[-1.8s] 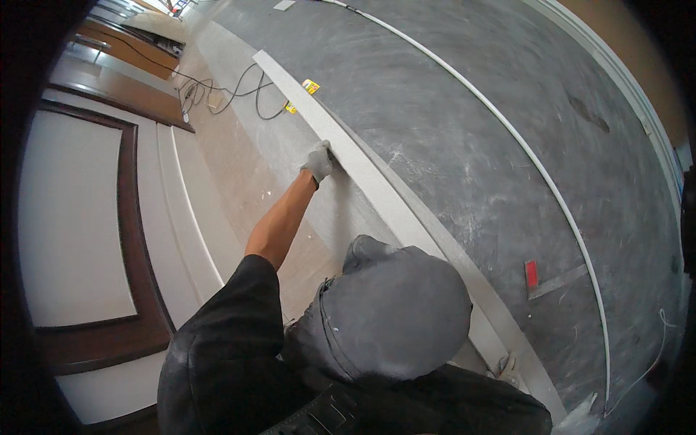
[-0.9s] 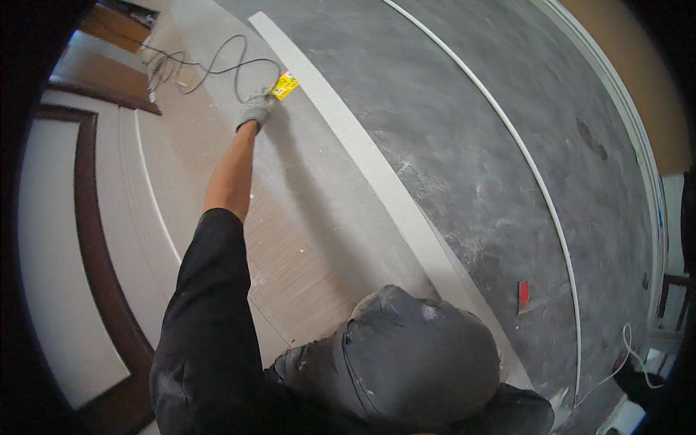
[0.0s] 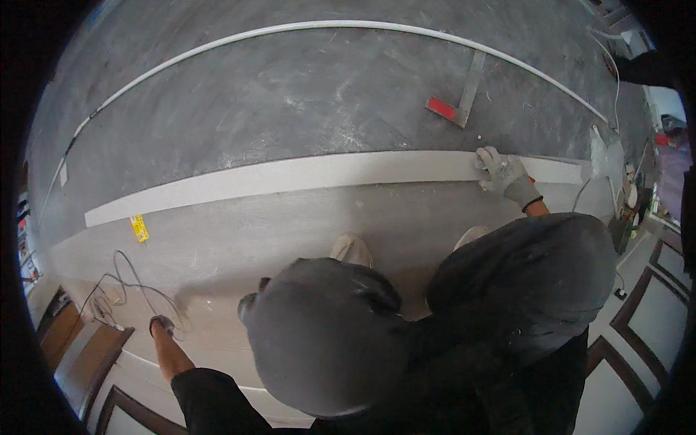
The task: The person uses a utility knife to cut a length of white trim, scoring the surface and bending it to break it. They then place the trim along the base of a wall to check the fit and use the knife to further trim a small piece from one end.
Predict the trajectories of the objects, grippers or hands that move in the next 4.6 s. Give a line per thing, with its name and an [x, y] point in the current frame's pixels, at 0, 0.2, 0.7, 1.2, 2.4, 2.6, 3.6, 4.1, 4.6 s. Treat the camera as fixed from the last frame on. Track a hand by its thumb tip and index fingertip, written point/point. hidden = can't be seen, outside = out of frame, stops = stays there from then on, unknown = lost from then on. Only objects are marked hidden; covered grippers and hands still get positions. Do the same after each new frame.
long white trim strip: [321, 172] [334, 174] [420, 164] [448, 163] [442, 167] [445, 166] [441, 172] [567, 164] [567, 164]
red utility knife: hidden [526, 179] [521, 176] [516, 174] [557, 177] [544, 178] [546, 183] [546, 180] [549, 189]
black power cable: [133, 285] [167, 313] [167, 313] [167, 313] hidden hidden hidden hidden hidden
left hand: [160, 306]/[159, 309] [185, 254]/[175, 246] [333, 187]/[334, 145] [264, 199]/[263, 159] [327, 201]/[333, 161] [335, 199]/[347, 157] [290, 203]/[301, 165] [398, 117]/[412, 93] [542, 171]/[538, 166]
right hand: [485, 183]/[481, 153] [483, 184]/[478, 153] [504, 180]/[507, 150] [480, 176]/[479, 153] [548, 172]/[551, 167] [539, 174]/[540, 172] [542, 170]/[540, 169] [542, 169]/[541, 169] [545, 185]/[551, 172]

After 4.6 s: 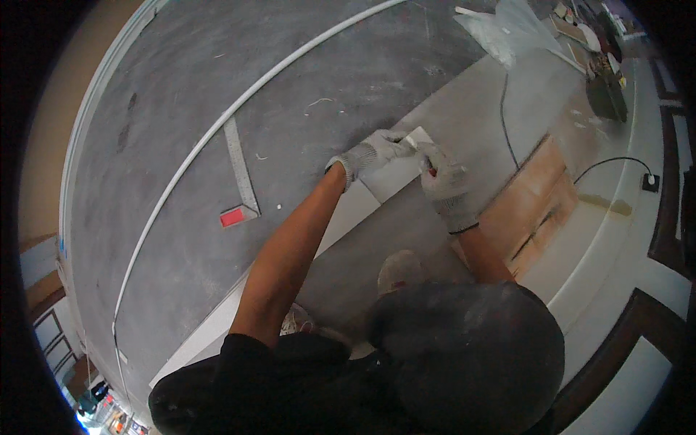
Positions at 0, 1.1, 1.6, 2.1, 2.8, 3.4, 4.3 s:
long white trim strip: [391, 177] [410, 160] [419, 156] [420, 155] [415, 162] stops
red utility knife: [431, 169] [460, 165] [458, 183] [450, 167] [433, 157] [430, 160] [427, 164]
left hand: [410, 151]/[411, 142] [404, 142]/[403, 130] [414, 183]/[406, 145] [418, 181]/[406, 146] stops
right hand: [422, 167]/[418, 145] [448, 164]/[456, 148] [455, 182]/[463, 163] [440, 168]/[445, 153] [434, 166]/[435, 147] [431, 174]/[433, 153] [430, 169]/[427, 148]

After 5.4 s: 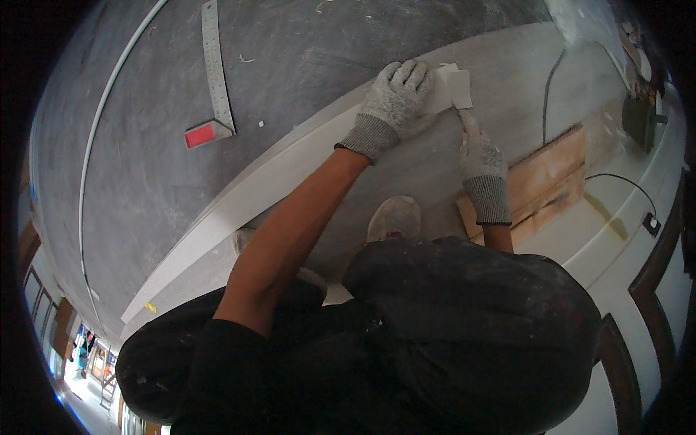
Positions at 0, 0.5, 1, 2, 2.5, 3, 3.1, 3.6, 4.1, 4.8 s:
long white trim strip: [438, 94] [441, 94] [436, 98] [431, 101] [413, 76] [410, 79] [413, 83] [416, 86] [418, 98] [419, 97]
red utility knife: [464, 125] [469, 99] [460, 81] [498, 117] [454, 85] [449, 65] [447, 77] [452, 100] [439, 98] [440, 100]
small white trim offcut: [461, 89] [460, 96] [454, 97] [480, 112] [488, 118] [495, 124] stops
narrow white trim offcut: hidden hidden hidden [474, 141] [514, 150] stops
left hand: [433, 114]/[429, 72] [437, 113]/[432, 67] [430, 118]/[432, 62] [428, 115]/[431, 65] [411, 88]/[412, 39] [405, 73]/[410, 36] [406, 73]/[411, 39] [417, 96]/[417, 51] [419, 111]/[415, 63] [422, 110]/[418, 64]
right hand: [464, 138]/[467, 112] [456, 106]/[471, 85] [451, 90]/[464, 68] [491, 128]/[493, 105] [445, 91]/[450, 72] [435, 71]/[437, 63] [436, 75]/[443, 66] [449, 105]/[459, 93] [444, 111]/[446, 92] [448, 122]/[451, 94]

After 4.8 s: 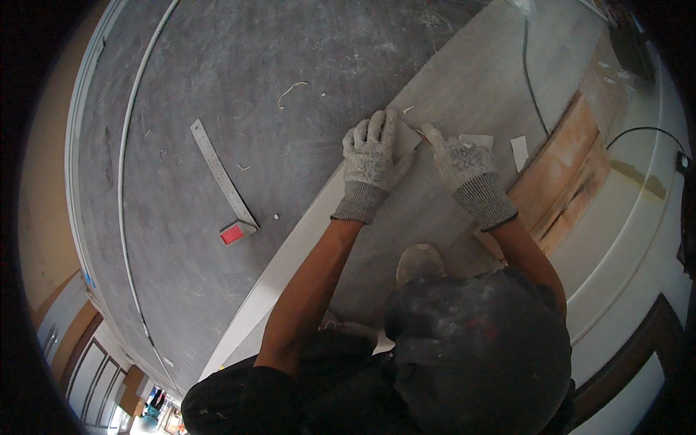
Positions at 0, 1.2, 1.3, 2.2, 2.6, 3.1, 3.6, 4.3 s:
long white trim strip: [405, 142] [405, 141] [405, 142] [407, 145] [391, 170] [388, 171] [391, 174] [398, 177]
red utility knife: [425, 137] [424, 113] [424, 111] [445, 131] [463, 149] [442, 164] [440, 165] [458, 140]
left hand: [412, 154]/[391, 111] [409, 156]/[388, 104] [409, 158]/[389, 104] [416, 153]/[396, 107] [402, 148]/[400, 148] [403, 147]/[404, 152] [406, 150]/[409, 152] [418, 154]/[416, 158]
right hand: [440, 156]/[433, 126] [413, 123]/[414, 130] [414, 122]/[416, 129] [431, 131]/[427, 136] [455, 149]/[444, 152] [434, 170]/[430, 152] [432, 172]/[426, 148] [432, 147]/[424, 144]

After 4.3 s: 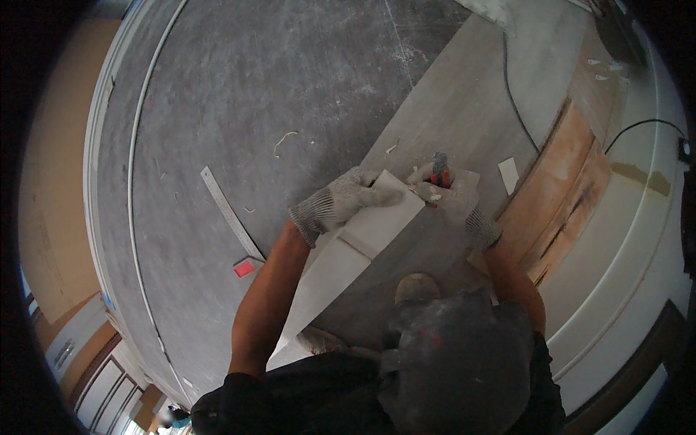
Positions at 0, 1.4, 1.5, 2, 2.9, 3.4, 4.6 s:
long white trim strip: [313, 291] [313, 291] [313, 291] [259, 343] [267, 335] [270, 326] [286, 274]
long white trim strip: [383, 220] [391, 207] [386, 202] [394, 181] [388, 167] [395, 156] hidden
red utility knife: [440, 176] [443, 162] [441, 162] [432, 162] [430, 154] [428, 160] [430, 169]
left hand: [398, 198]/[400, 199] [406, 162]/[398, 155] [387, 159]/[376, 152] [352, 263]/[326, 232] [347, 247]/[322, 222] [372, 223]/[344, 192] [380, 218]/[353, 186]
right hand: [415, 187]/[410, 183] [427, 175]/[428, 163] [429, 171]/[432, 157] [422, 169]/[429, 153] [417, 163]/[422, 144] [413, 168]/[419, 151] [411, 174]/[418, 162]

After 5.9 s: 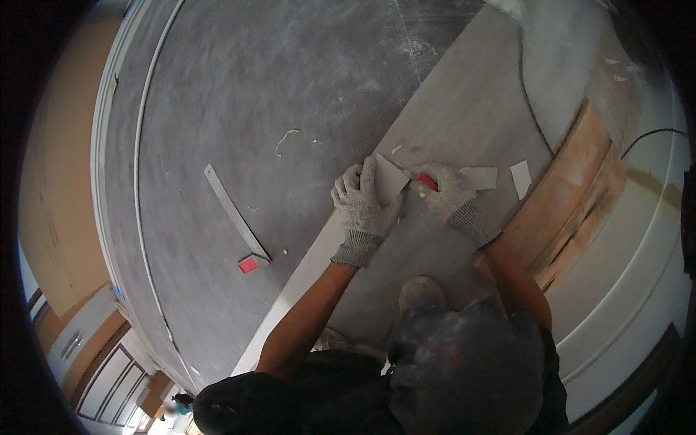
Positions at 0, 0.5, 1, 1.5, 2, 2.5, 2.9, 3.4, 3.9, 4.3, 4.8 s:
long white trim strip: [311, 263] [299, 286] [296, 291] [286, 303] [278, 317] [290, 308] [284, 312] [274, 323] [275, 326] [267, 336] [266, 319]
red utility knife: [427, 182] [429, 171] [436, 162] [453, 151] [466, 143] [465, 131] [366, 184] [340, 246] [347, 245] [331, 255] [331, 238]
left hand: [397, 193]/[370, 157] [375, 221]/[351, 184] [379, 219]/[353, 187] [351, 256]/[328, 228] [320, 296]/[301, 271] [298, 322]/[274, 304] [288, 329]/[264, 313] [279, 335]/[256, 322] [270, 363]/[253, 347] [272, 355]/[251, 345] [262, 344]/[242, 336]
right hand: [416, 186]/[419, 171] [411, 179]/[418, 163] [417, 170]/[429, 156] [434, 165]/[438, 155] [449, 156]/[453, 144] [449, 147]/[453, 133] [366, 195]/[344, 177] [344, 256]/[316, 235] [354, 252]/[319, 231] [341, 259]/[304, 243] [343, 246]/[303, 227]

